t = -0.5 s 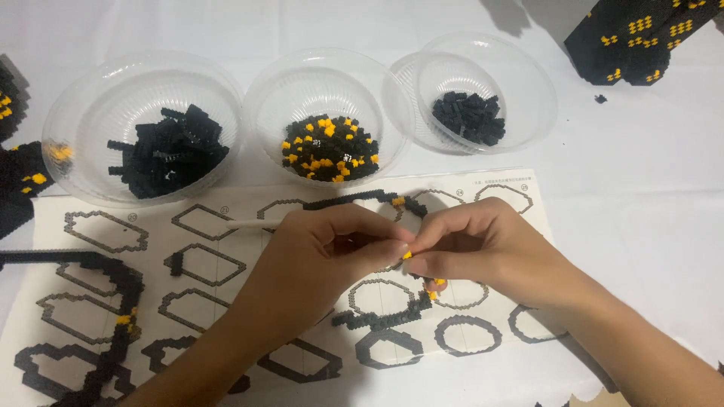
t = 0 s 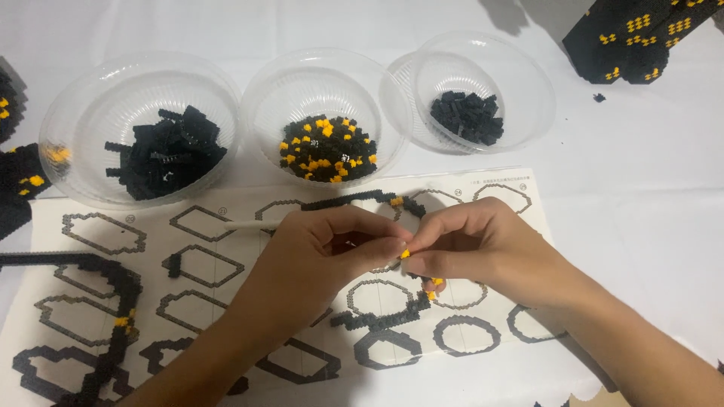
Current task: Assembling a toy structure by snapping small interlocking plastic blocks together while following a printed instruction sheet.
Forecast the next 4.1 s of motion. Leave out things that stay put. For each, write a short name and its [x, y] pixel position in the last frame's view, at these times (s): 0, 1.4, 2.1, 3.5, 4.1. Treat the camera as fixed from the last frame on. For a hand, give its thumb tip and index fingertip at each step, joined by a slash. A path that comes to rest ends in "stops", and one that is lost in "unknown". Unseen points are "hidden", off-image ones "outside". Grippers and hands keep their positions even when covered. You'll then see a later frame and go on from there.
short black and yellow block strip: [404, 256] [397, 258] [400, 258] [393, 234] [393, 234]
small white plastic hammer: [261, 224] [261, 224] [261, 224] [360, 202] [349, 169]
left hand: [404, 243]/[409, 241] [396, 248]/[399, 230] [397, 251]/[393, 235] [353, 213]/[354, 207] [343, 191]/[349, 192]
right hand: [409, 266]/[404, 271] [408, 264]/[410, 256] [405, 270]/[430, 249] [441, 196]/[438, 181] [446, 198]/[440, 195]

